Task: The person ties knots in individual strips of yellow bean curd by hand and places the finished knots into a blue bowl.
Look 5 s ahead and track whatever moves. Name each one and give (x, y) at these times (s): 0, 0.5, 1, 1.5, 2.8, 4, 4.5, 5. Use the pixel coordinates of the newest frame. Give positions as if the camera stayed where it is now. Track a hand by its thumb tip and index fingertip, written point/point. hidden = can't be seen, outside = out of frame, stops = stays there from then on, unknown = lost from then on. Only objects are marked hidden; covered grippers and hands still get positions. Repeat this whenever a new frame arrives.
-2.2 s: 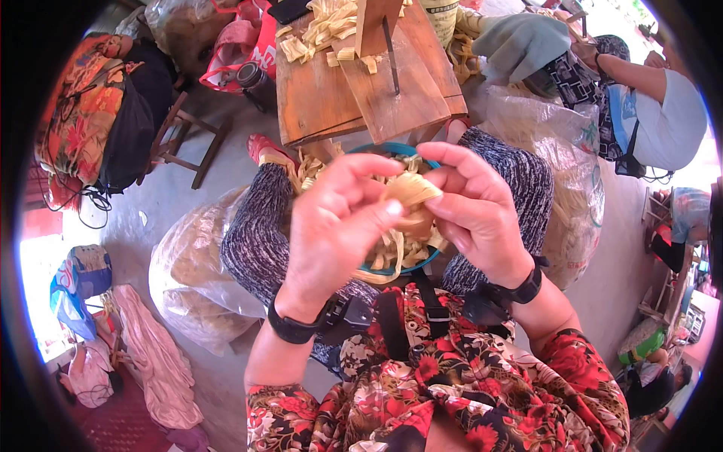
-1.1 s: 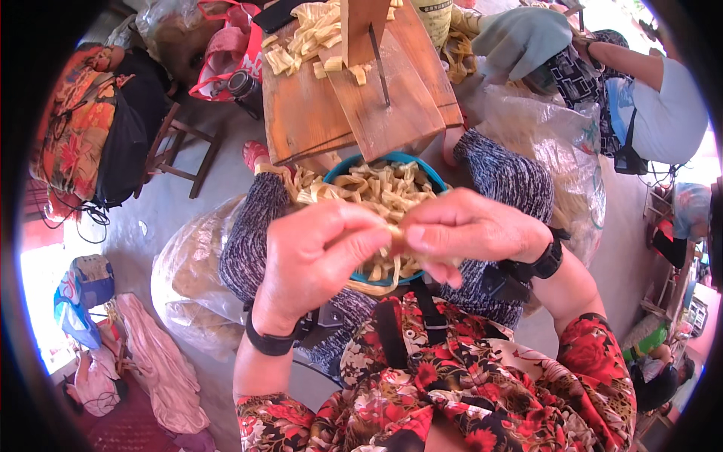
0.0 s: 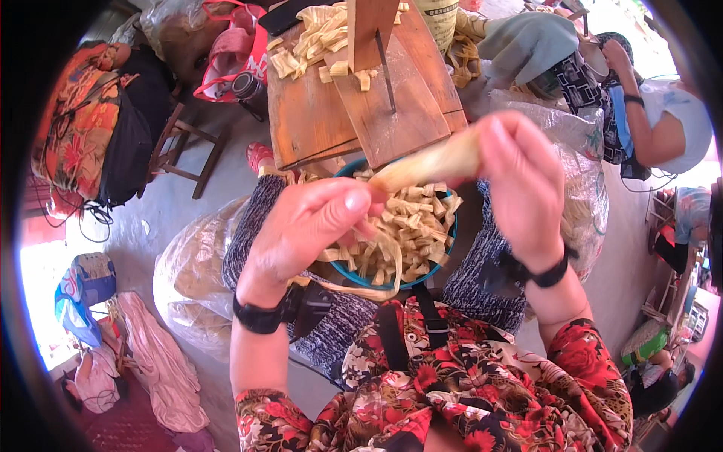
yellow bean curd strip: (418, 167) (402, 218) (416, 222) (400, 223) (409, 148) (401, 205) (405, 217) (428, 264)
left hand: (368, 198)/(378, 199) (395, 208)/(393, 194) (403, 238)/(428, 228) (365, 223)/(353, 214) (368, 192)/(375, 174) (399, 209)/(425, 197) (373, 237)/(370, 228) (414, 284)/(414, 269)
right hand: (495, 127)/(464, 138) (419, 192)/(423, 191) (442, 206)/(432, 155) (448, 220)/(442, 223) (494, 88)/(474, 105) (431, 202)/(414, 149) (442, 222)/(437, 235) (438, 262)/(414, 285)

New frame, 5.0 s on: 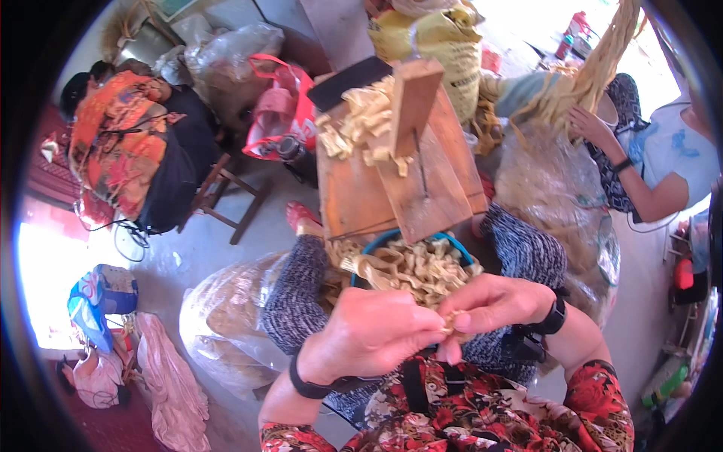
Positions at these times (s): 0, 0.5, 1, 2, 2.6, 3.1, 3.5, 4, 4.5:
yellow bean curd strip: (450, 323) (429, 190) (471, 223) (444, 285) (441, 286) (432, 261) (403, 184) (440, 302) (433, 282)
left hand: (438, 339)/(439, 327) (412, 195)/(403, 199) (442, 251)/(448, 249) (427, 275)/(426, 256) (406, 291)/(403, 285) (408, 261)/(404, 256) (400, 185)/(391, 195) (426, 284)/(424, 280) (430, 278)/(425, 265)
right hand: (457, 322)/(438, 340) (454, 188)/(459, 184) (503, 188)/(490, 194) (468, 283)/(457, 245) (477, 281)/(471, 302) (458, 257)/(463, 278) (455, 184)/(465, 191) (474, 290)/(461, 283) (452, 279)/(455, 261)

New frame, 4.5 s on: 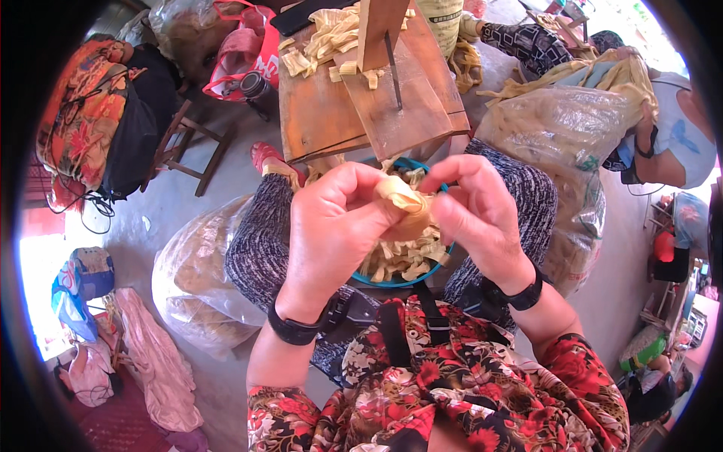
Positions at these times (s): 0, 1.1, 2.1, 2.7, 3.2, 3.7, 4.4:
yellow bean curd strip: (407, 203) (422, 213) (412, 140) (416, 217) (422, 219) (423, 207) (399, 96)
left hand: (403, 198)/(397, 184) (387, 223)/(381, 212) (403, 156)/(401, 146) (419, 206)/(416, 182) (403, 199)/(413, 191) (377, 214)/(373, 203) (374, 103)/(364, 113)
right hand: (431, 199)/(433, 179) (444, 180)/(422, 220) (458, 107)/(435, 118) (425, 192)/(424, 201) (446, 213)/(417, 171) (480, 189)/(472, 224) (420, 103)/(430, 115)

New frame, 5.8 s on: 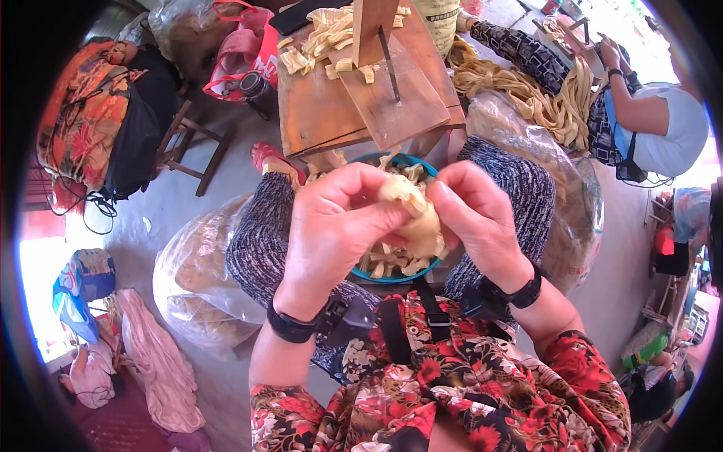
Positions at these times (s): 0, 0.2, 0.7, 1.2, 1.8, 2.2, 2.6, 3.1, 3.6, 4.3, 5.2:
yellow bean curd strip: (413, 212) (412, 193) (407, 202) (422, 212) (378, 93) (424, 157) (386, 223) (405, 204) (418, 197) (399, 210) (409, 145)
left hand: (408, 204)/(408, 189) (411, 208)/(412, 187) (421, 207)/(418, 214) (386, 218)/(384, 203) (365, 95)/(354, 106) (373, 221)/(375, 188) (381, 228)/(384, 203) (393, 221)/(402, 203) (402, 204)/(418, 211) (384, 215)/(379, 200) (386, 161)/(389, 160)
right hand: (436, 192)/(430, 191) (432, 200)/(434, 164) (448, 204)/(447, 198) (449, 174)/(431, 213) (418, 89)/(433, 93) (466, 113)/(450, 125) (420, 201)/(424, 201) (414, 209)/(422, 158) (449, 197)/(447, 185) (416, 216)/(418, 246) (460, 99)/(442, 118)

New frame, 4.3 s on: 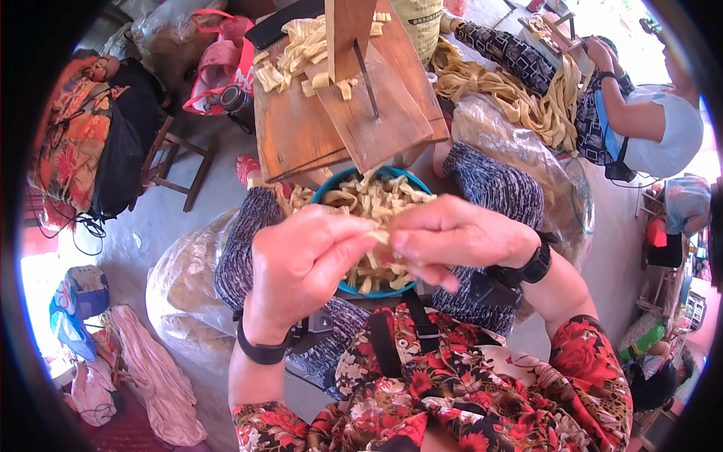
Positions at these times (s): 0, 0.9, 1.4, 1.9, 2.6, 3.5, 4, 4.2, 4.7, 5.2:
yellow bean curd strip: (382, 236) (390, 171) (384, 253) (394, 240) (399, 241) (348, 222) (414, 221) (394, 252) (391, 261) (387, 248)
left hand: (368, 242)/(361, 227) (366, 190)/(370, 187) (378, 252)/(377, 227) (367, 224)/(368, 196) (349, 246)/(349, 238) (288, 251)/(329, 226) (387, 268)/(391, 227) (371, 237)/(364, 201) (389, 273)/(392, 244) (374, 262)/(373, 232)
right hand: (400, 244)/(403, 270) (444, 118)/(425, 137) (404, 222)/(403, 242) (423, 240)/(403, 194) (456, 230)/(455, 264) (426, 252)/(394, 231) (418, 225)/(398, 237) (399, 278)/(376, 270) (389, 271)/(390, 265) (391, 273)/(400, 267)

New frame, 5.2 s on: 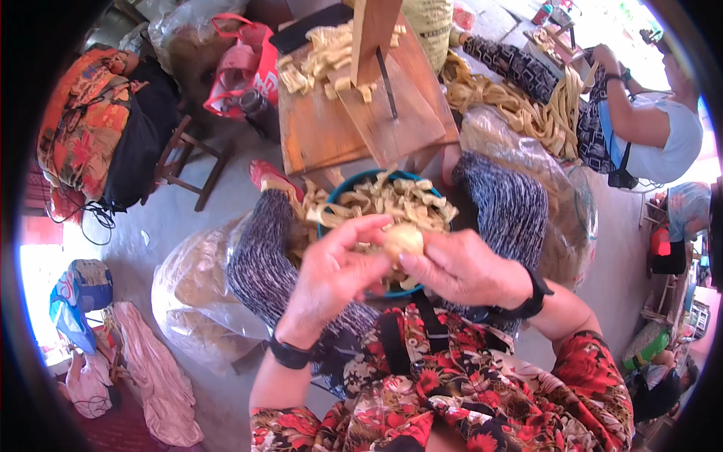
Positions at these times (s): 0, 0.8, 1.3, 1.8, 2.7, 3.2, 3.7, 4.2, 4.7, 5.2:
yellow bean curd strip: (402, 241) (425, 277) (406, 125) (394, 147) (354, 125) (356, 140) (327, 220) (316, 92) stops
yellow bean curd knot: hidden hidden hidden hidden (437, 97) (429, 138) (408, 237) hidden hidden hidden
yellow bean curd strip: hidden hidden hidden hidden hidden hidden (323, 260) (323, 260) (345, 223) (337, 251)
left hand: (389, 253)/(388, 226) (396, 291)/(380, 295) (384, 119)/(379, 134) (402, 133)/(392, 121) (349, 119)/(349, 127) (345, 143)/(340, 144) (300, 229)/(310, 213) (295, 105)/(290, 73) (333, 229)/(330, 228) (311, 270)/(309, 260)
right hand: (406, 264)/(414, 260) (457, 270)/(470, 266) (433, 113)/(444, 120) (418, 133)/(431, 159) (443, 108)/(454, 111) (424, 142)/(439, 141) (409, 244)/(422, 241) (390, 250)/(398, 251) (376, 241)/(363, 227) (376, 244)/(369, 224)

